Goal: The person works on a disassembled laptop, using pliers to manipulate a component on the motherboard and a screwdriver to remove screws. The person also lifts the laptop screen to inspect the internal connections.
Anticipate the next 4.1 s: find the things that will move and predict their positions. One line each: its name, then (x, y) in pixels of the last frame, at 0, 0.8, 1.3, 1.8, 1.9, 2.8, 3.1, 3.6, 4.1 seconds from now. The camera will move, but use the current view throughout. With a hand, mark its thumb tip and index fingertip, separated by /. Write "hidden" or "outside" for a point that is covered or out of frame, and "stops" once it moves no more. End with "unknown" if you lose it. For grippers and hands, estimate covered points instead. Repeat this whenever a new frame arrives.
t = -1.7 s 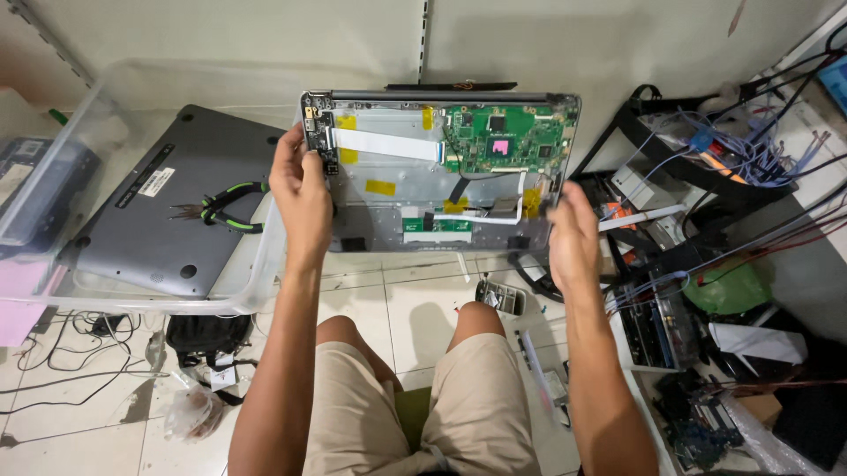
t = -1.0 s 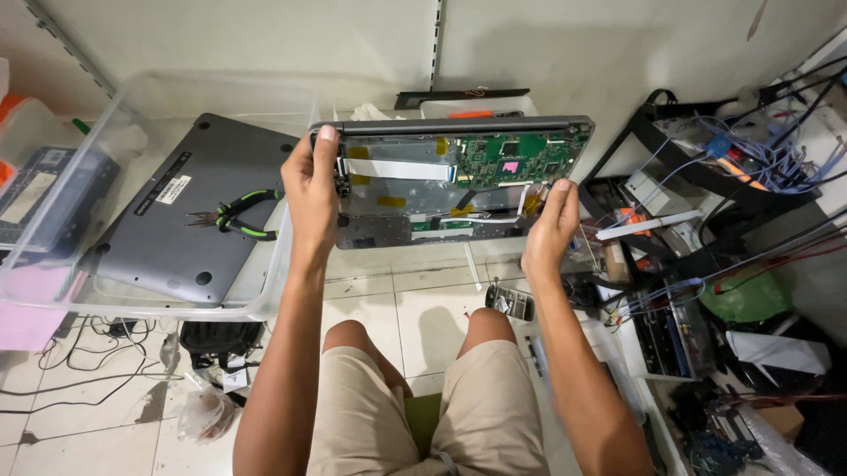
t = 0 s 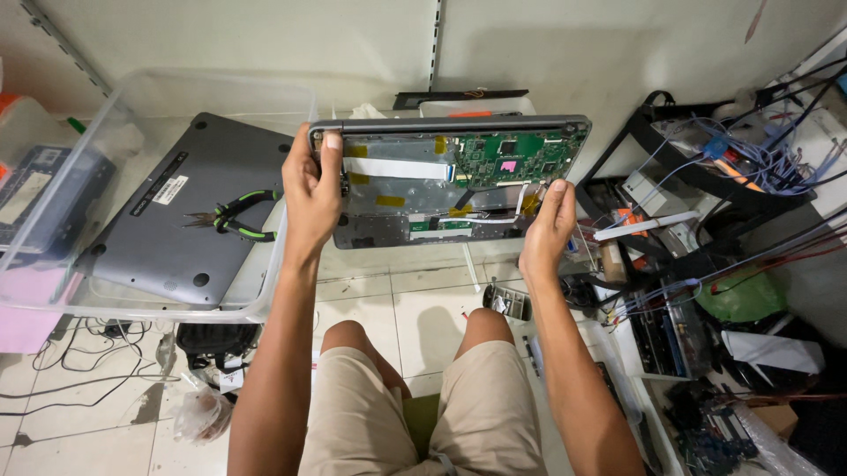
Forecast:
left hand: (327, 136)/(344, 144) (327, 141)/(333, 127) (326, 144)/(331, 132) (324, 148)/(331, 137) (326, 149)/(331, 138) (347, 157)/(319, 116) (522, 162)/(517, 122) (533, 151)/(526, 130) (531, 153)/(520, 132)
right hand: (562, 186)/(544, 202) (561, 188)/(544, 193) (606, 160)/(598, 145) (590, 138)/(582, 132) (588, 141)/(579, 135) (593, 145)/(584, 134) (584, 133)/(569, 120) (580, 138)/(574, 137) (579, 143)/(568, 126)

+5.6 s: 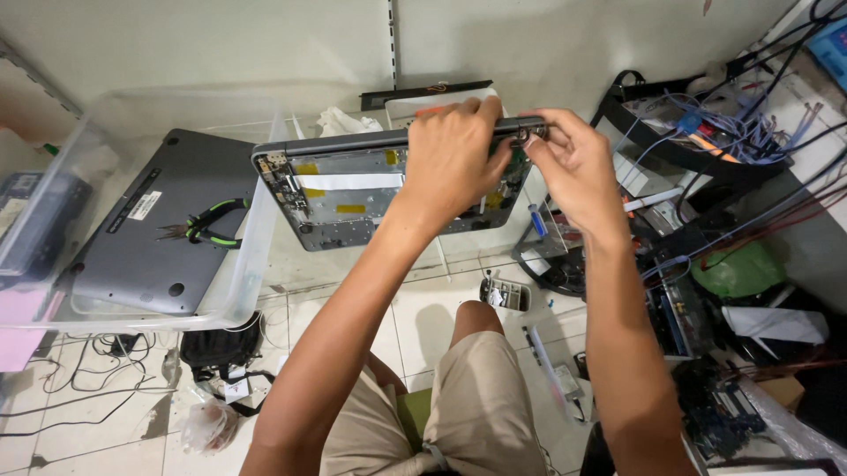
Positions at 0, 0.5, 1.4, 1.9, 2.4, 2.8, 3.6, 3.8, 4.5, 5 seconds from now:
open gray laptop with exposed green motherboard: (400, 185) (400, 183) (402, 184) (403, 180) (406, 257) (405, 265) (407, 253) (423, 208) (407, 159) (387, 154)
left hand: (506, 144)/(494, 125) (515, 152)/(507, 129) (472, 153)/(465, 129) (308, 164)/(300, 175) (302, 210)/(303, 228) (295, 223)/(296, 233) (299, 235)/(293, 234) (313, 236)/(306, 215) (309, 85)/(311, 43) (302, 95)/(301, 60)
right hand: (524, 140)/(521, 110) (530, 143)/(523, 118) (530, 152)/(526, 131) (529, 143)/(520, 147) (523, 207)/(512, 207) (521, 223)/(513, 223) (512, 212)/(503, 183) (525, 133)/(513, 123) (374, 58)/(360, 28) (351, 69)/(336, 48)

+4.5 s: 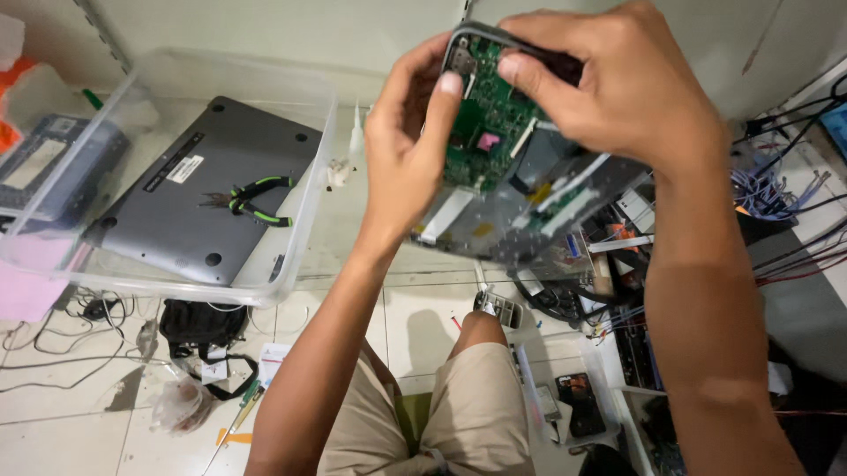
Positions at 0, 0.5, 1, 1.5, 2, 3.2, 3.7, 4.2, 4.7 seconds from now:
open gray laptop with exposed green motherboard: (519, 165) (494, 158) (490, 158) (484, 159) (485, 153) (491, 150) (492, 149) (500, 143) (513, 146)
left hand: (452, 80)/(455, 40) (430, 87)/(434, 54) (432, 80)/(448, 62) (428, 82)/(447, 67) (431, 95)/(435, 46) (434, 81)/(441, 48) (432, 80)/(447, 53) (442, 151)/(417, 98) (387, 116)/(381, 91)
right hand: (509, 65)/(497, 34) (481, 71)/(469, 49) (456, 74)/(473, 61) (454, 74)/(471, 74) (458, 73)/(467, 58) (464, 72)/(479, 65) (479, 70)/(465, 53) (457, 62)/(475, 51) outside

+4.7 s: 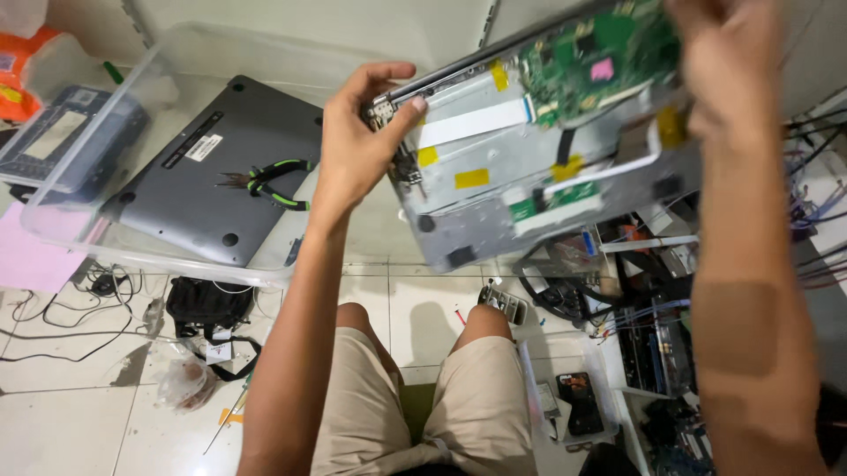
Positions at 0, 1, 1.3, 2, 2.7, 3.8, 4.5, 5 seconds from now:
open gray laptop with exposed green motherboard: (543, 139) (467, 240) stops
long screwdriver with blue handle: hidden (574, 181) (574, 181) (579, 230) (493, 256) (447, 314) (468, 301) (637, 220)
left hand: (416, 101)/(412, 75) (408, 181)/(404, 175) (407, 179)/(404, 172) (416, 169)/(424, 154) (492, 262)/(482, 251) (412, 277)/(418, 277) (408, 258)/(413, 258) (532, 178)/(535, 183)
right hand: outside (538, 189)/(543, 190) (608, 197)/(613, 191) (585, 239)/(586, 236) (516, 302)/(503, 304) (483, 350)/(477, 344) (504, 337)/(507, 328) (688, 229)/(695, 229)

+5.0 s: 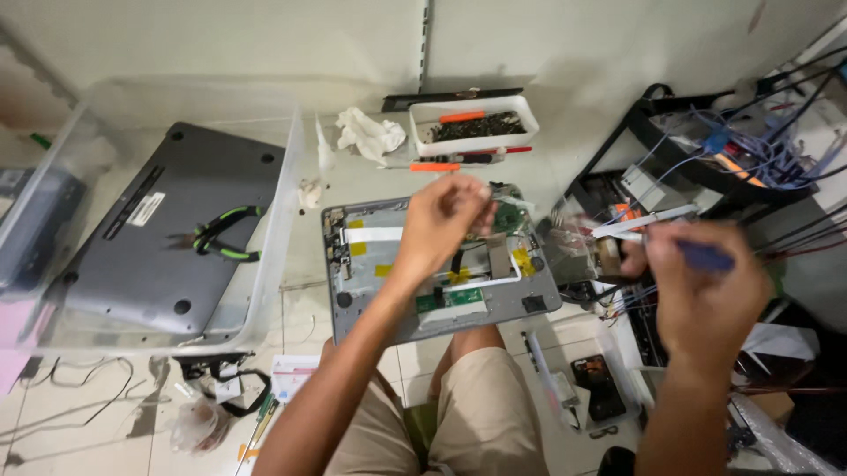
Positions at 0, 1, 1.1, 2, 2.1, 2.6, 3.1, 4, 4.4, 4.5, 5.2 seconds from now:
long screwdriver with blue handle: (602, 230) (546, 162) (545, 162) (538, 161) (538, 161) (538, 161) (537, 160) (529, 157) stops
left hand: (484, 196)/(489, 199) (491, 187)/(507, 187) (491, 188)/(507, 187) (489, 189)/(507, 188) (488, 188)/(507, 187) (490, 189)/(509, 187) (488, 191)/(507, 187) (491, 194)/(494, 182) stops
right hand: (657, 237)/(667, 233) (577, 119)/(583, 130) (576, 118)/(582, 129) (563, 128)/(570, 115) (561, 130)/(569, 118) (563, 126)/(568, 118) (560, 125)/(570, 110) (550, 126)/(555, 117) (541, 124)/(565, 116) (533, 117)/(586, 107) (545, 123)/(549, 116)

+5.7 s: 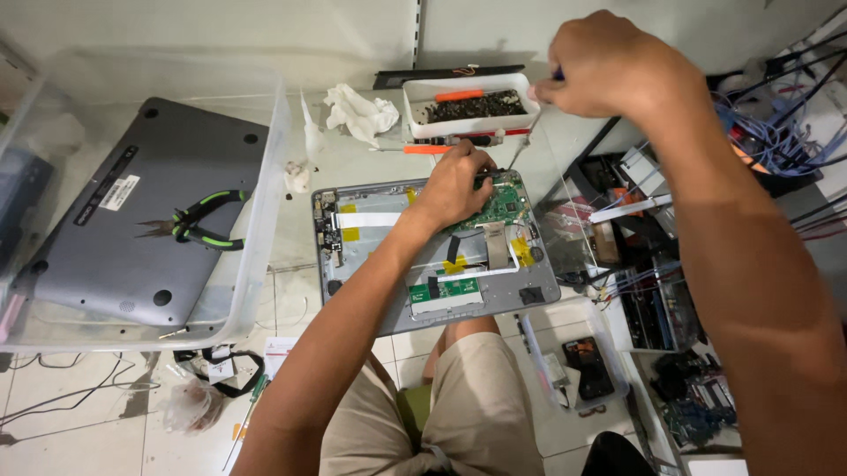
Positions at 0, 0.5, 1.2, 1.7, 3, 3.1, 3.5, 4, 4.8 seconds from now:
long screwdriver with blue handle: (525, 140) (527, 145) (525, 143) (527, 144) (508, 201) (501, 214) (486, 237) (466, 262) (472, 259)
left hand: (488, 180)/(492, 167) (489, 179)/(492, 167) (489, 179)/(492, 167) (489, 180)/(492, 169) (501, 221)/(504, 194) (491, 229)/(490, 205) (483, 255)/(477, 237) (456, 266)/(457, 273) (415, 209)/(422, 210)
right hand: (534, 93)/(585, 95) (527, 90)/(595, 98) (540, 108)/(561, 98) (550, 103)/(586, 93) (571, 229)/(547, 248) (560, 240)/(532, 260) (545, 264)/(511, 292) (528, 309)/(526, 303) (530, 305)/(516, 324)

